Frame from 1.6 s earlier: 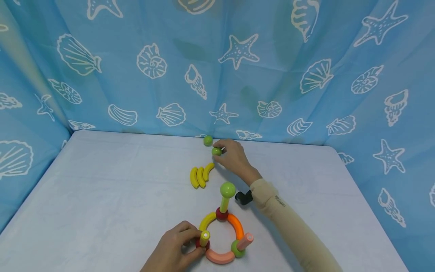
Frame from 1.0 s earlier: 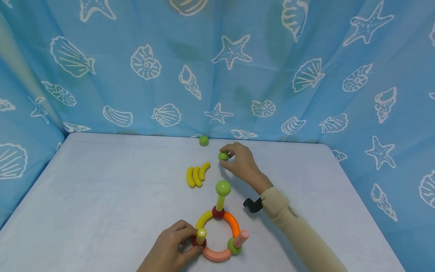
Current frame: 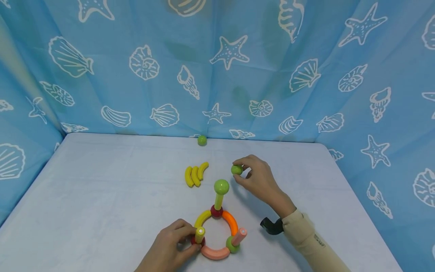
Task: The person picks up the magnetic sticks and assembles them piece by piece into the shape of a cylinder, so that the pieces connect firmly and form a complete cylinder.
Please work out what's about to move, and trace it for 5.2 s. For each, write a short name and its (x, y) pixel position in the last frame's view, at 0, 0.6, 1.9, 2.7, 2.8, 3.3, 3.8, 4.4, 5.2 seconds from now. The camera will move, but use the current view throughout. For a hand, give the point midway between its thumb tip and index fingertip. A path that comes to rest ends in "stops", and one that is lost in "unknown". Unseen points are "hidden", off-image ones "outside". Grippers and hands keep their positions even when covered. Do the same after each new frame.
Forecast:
green magnetic ball: (237, 170) (244, 184) (252, 205) (254, 215) (254, 216) (251, 223) (246, 229) stops
right hand: (236, 169) (243, 184) (250, 204) (252, 215) (252, 216) (247, 223) (242, 229) stops

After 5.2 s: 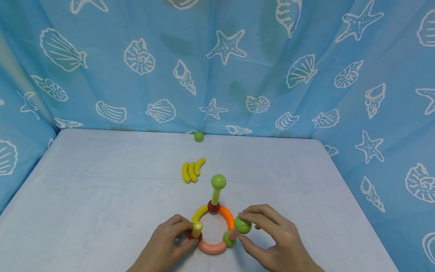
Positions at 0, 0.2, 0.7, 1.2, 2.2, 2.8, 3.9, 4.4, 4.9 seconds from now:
right hand: (239, 225) (239, 226) (240, 223) (239, 223) (243, 225) (250, 215) (246, 198) (242, 192) (237, 187)

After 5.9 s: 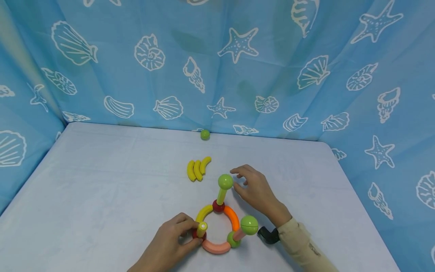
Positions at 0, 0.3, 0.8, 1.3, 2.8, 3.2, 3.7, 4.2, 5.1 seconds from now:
yellow curved magnetic stick: (204, 164) (204, 164) (204, 164) (204, 164) (203, 167) (207, 168) (210, 169) (212, 169) (227, 167)
right hand: (234, 176) (231, 173) (227, 169) (218, 165) (208, 166) (211, 167) (214, 169) (214, 169) (229, 168)

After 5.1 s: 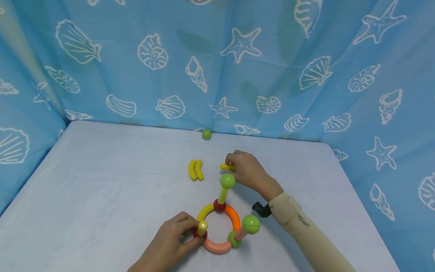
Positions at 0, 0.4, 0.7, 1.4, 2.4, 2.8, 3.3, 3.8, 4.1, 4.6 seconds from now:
yellow curved magnetic stick: (228, 167) (236, 169) (240, 172) (247, 179) (249, 183) (252, 190) (250, 191) (249, 192) (249, 194) (249, 196)
right hand: (230, 168) (236, 169) (240, 171) (246, 178) (245, 180) (247, 186) (244, 186) (244, 187) stops

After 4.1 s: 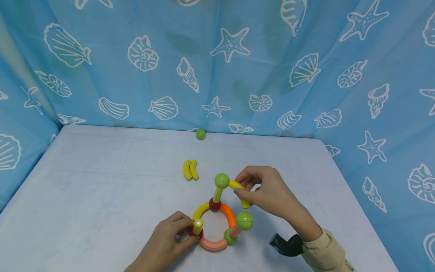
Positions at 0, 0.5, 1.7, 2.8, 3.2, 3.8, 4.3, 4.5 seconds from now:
green magnetic ball: (245, 221) (245, 221) (242, 226) (243, 231) stops
yellow curved magnetic stick: (242, 191) (243, 193) (243, 199) (245, 204) stops
left hand: (204, 230) (204, 229) (204, 230) (204, 228) (184, 211) (165, 176) (167, 162) (170, 157)
right hand: (238, 186) (238, 188) (242, 192) (245, 195) stops

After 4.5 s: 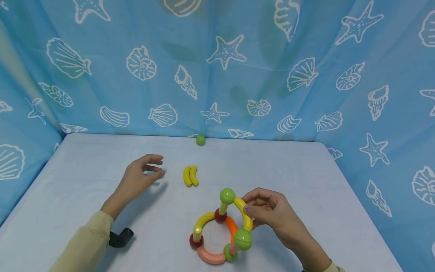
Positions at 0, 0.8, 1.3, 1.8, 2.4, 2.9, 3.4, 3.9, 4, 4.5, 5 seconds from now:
green magnetic ball: (200, 141) (200, 141) (200, 141) (200, 141) (201, 138) (198, 137) (195, 136) (183, 141) (180, 142) (169, 148) (165, 165)
left hand: (170, 164) (183, 148) (192, 141) (199, 140) (206, 139) (205, 138) (202, 137) (191, 141) (189, 142) (178, 148) (175, 164)

